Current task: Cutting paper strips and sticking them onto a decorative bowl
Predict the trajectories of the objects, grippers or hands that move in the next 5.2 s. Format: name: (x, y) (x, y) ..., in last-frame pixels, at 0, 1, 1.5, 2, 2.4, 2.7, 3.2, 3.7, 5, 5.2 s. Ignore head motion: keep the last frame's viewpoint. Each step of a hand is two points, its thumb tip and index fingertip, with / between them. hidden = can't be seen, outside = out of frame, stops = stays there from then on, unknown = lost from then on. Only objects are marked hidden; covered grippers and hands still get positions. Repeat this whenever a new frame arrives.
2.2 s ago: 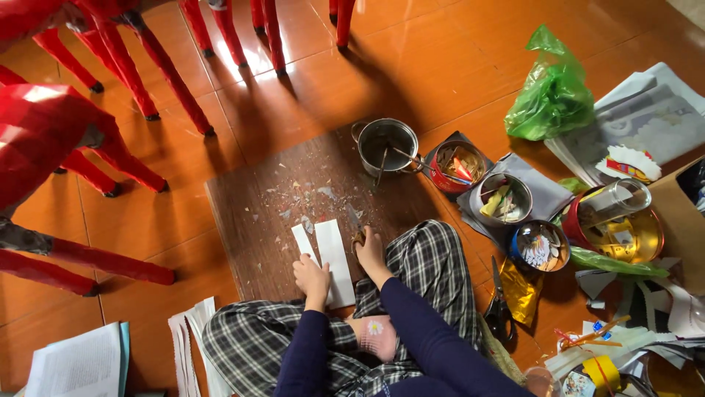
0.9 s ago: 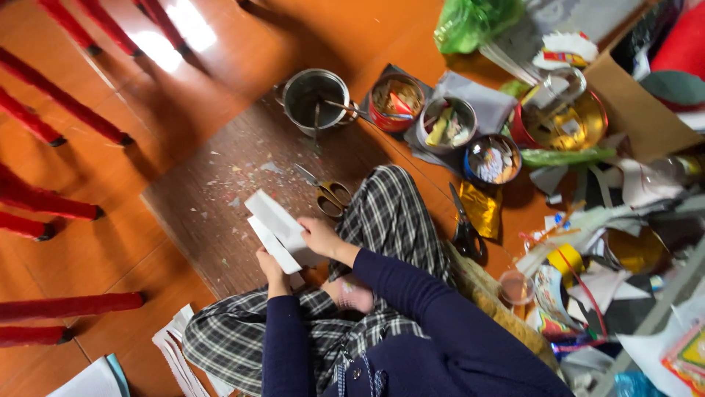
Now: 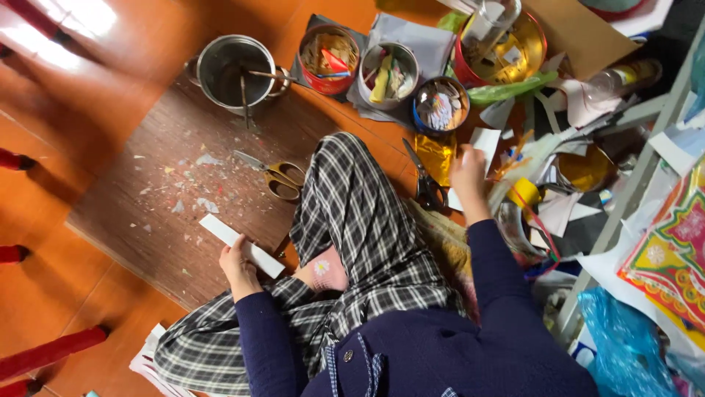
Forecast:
narrow folded white paper strip: (241, 245) (224, 254) (231, 254) (215, 243) (226, 247) (223, 246) (245, 251) (216, 233) (203, 242) (205, 240)
wide white paper sheet: (477, 160) (461, 165) stops
gold-handled scissors: (273, 174) (273, 174) (273, 174) (273, 174) (261, 167) (261, 169) (231, 187) (245, 167) (244, 238) (243, 237)
left hand: (244, 232)/(237, 238) (178, 242)/(175, 236) (160, 259)/(164, 251) (179, 244)/(175, 238) (202, 237)/(195, 232) (201, 236)/(200, 226) (237, 233)/(237, 222) (226, 245)/(228, 238) (207, 244)/(216, 245) (209, 241)/(218, 244)
right hand: (455, 160)/(462, 145) (256, 257)/(249, 257) (262, 245)/(268, 249) (260, 239)/(267, 243) (277, 189)/(268, 175) (282, 186)/(268, 163) (235, 216)/(227, 185) (246, 202)/(239, 165) (235, 255)/(231, 239) (234, 254)/(233, 242)

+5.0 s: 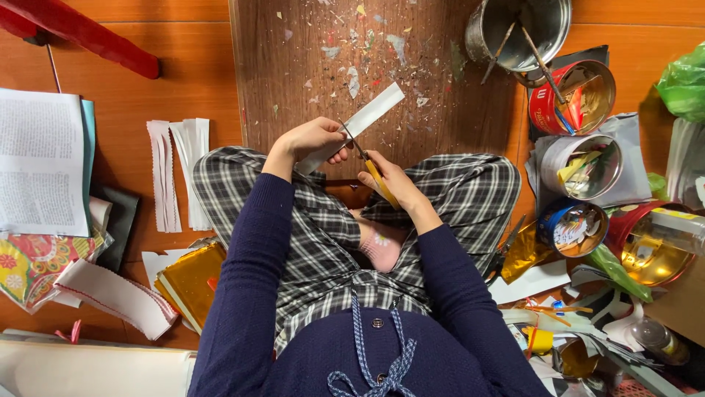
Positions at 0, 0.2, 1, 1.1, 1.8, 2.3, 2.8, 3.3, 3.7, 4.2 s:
narrow folded white paper strip: (344, 132) (346, 132) (327, 147) (327, 144) (329, 146) (314, 147) (322, 151) (316, 153) (301, 148) (276, 128)
gold-handled scissors: (368, 163) (368, 161) (373, 159) (389, 155) (433, 117) stops
clear plastic jar: (679, 226) (679, 226) (679, 226) (679, 226) (679, 226) (676, 216) outside (635, 320) (621, 325) (621, 325)
wide red round tin with gold interior: (655, 244) (655, 244) (655, 244) (655, 244) (655, 244) (655, 244) (655, 244) (655, 244) (657, 241) outside
left hand: (346, 137)/(349, 146) (349, 137)/(350, 147) (352, 131)/(354, 136) (347, 124)/(352, 129) (345, 121)/(349, 124) (334, 123)/(336, 126) (347, 130)/(346, 133) (343, 133)/(341, 136) (318, 125)/(320, 126) (283, 103)/(290, 110)
right hand: (356, 173)/(360, 153) (357, 172)/(360, 158) (368, 165)/(373, 155) (378, 154)/(388, 142) (579, 192)/(581, 186) (689, 233)/(692, 234) outside (648, 334)/(670, 346) (620, 244)/(614, 239) (667, 268)/(664, 266)

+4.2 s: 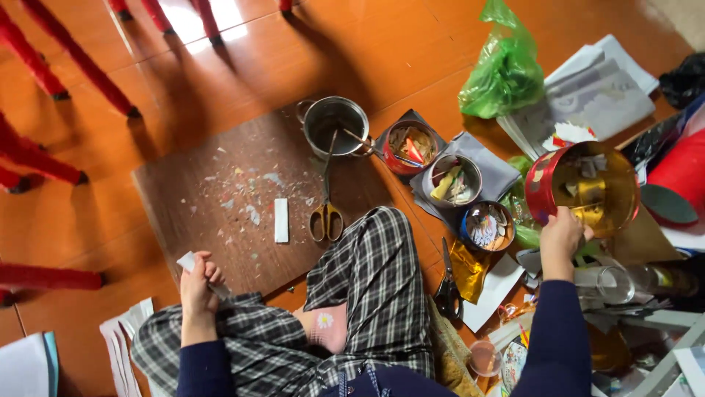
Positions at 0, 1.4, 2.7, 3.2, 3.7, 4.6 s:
narrow folded white paper strip: (201, 273) (223, 263) (227, 266) (241, 259) (249, 252) (212, 245)
gold-handled scissors: (326, 207) (327, 206) (321, 219) (302, 241) (288, 247) (292, 255)
wide red round tin with gold interior: (583, 190) (236, 249) (228, 250) stops
left hand: (199, 253)/(206, 255) (195, 248)/(219, 240) (218, 257)/(220, 249) (231, 252)/(236, 243) (249, 253)/(251, 250) (209, 256)/(212, 245)
right hand: (552, 215)/(551, 215) (315, 232)/(318, 213) (311, 237)/(323, 213) (279, 262)/(284, 245) (265, 272)/(274, 248) (270, 273)/(271, 259)

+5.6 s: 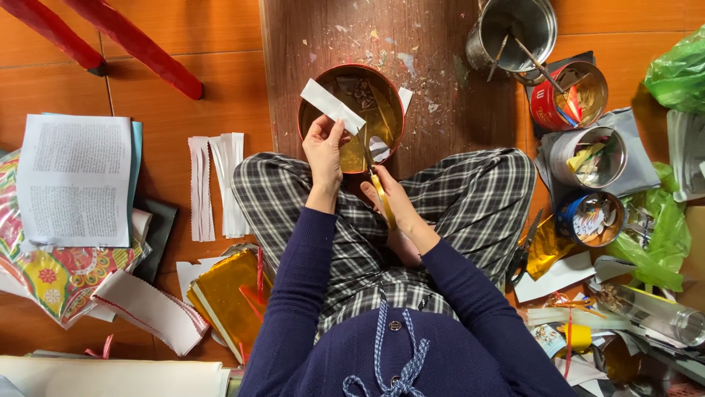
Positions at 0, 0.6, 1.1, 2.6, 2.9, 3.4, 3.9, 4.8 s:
narrow folded white paper strip: (333, 106) (338, 108) (342, 109) (345, 133) (344, 127) (342, 123) (342, 114) (349, 112)
gold-handled scissors: (373, 176) (368, 163) (370, 164) (376, 159) (376, 160) (373, 160) (371, 163) (372, 167)
left hand: (342, 119)/(333, 113) (347, 122)/(340, 116) (349, 124)/(344, 119) (369, 126)/(360, 135) (363, 127)/(355, 132) (364, 126)/(358, 127) (361, 129)/(349, 122) (360, 136)/(346, 120)
right hand: (360, 182)/(364, 171) (356, 171)/(356, 162) (363, 181)/(362, 159) (361, 170)/(358, 152) (362, 178)/(358, 164) (362, 187)/(355, 161) (362, 191)/(355, 177) (366, 189)/(359, 173)

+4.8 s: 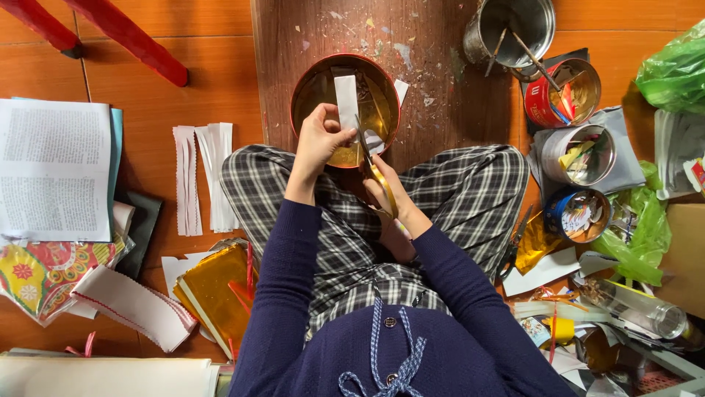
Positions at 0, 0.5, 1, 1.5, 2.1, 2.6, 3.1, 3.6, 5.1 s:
narrow folded white paper strip: (347, 105) (350, 113) (349, 121) (357, 126) (355, 132) (354, 133) (354, 139) (355, 147) (342, 158)
gold-handled scissors: (369, 162) (369, 166) (368, 167) (371, 164) (370, 165) (371, 164) (372, 164) (375, 162) (385, 166)
left hand: (358, 131)/(344, 113) (357, 140)/(346, 120) (349, 123)/(344, 126) (355, 127)/(353, 127) (350, 118)/(348, 125) (352, 116)/(353, 123) (354, 118)/(356, 125) (359, 123)/(361, 130) (363, 144)/(362, 140)
right hand: (363, 185)/(356, 168) (366, 179)/(361, 172) (359, 178)/(357, 168) (365, 181)/(357, 159) (355, 174)/(352, 158) (359, 184)/(354, 174) (361, 186)/(356, 173) (363, 177)/(359, 163) (380, 180)/(382, 173)

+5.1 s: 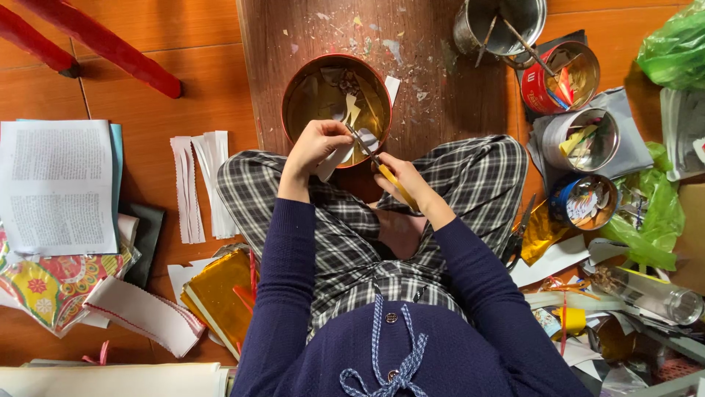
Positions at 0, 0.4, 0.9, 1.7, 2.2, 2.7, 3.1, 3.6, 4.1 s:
narrow folded white paper strip: (333, 158) (333, 159) (348, 156) (338, 139) (336, 135) (339, 144) (340, 136) (341, 137) (339, 131)
gold-handled scissors: (377, 163) (377, 166) (378, 134) (361, 156) stops
left hand: (353, 142)/(352, 138) (354, 144)/(352, 141) (363, 137)/(360, 134) (352, 126)/(348, 128) (346, 124)/(342, 125) (354, 134)/(350, 132) (349, 126)/(345, 128) (351, 125)/(347, 128) (343, 120)/(340, 123)
right hand: (373, 177)/(374, 170) (378, 182)/(379, 174) (357, 149)/(363, 133) (351, 162)/(350, 149) (352, 172)/(347, 160) (356, 170)/(351, 148) stops

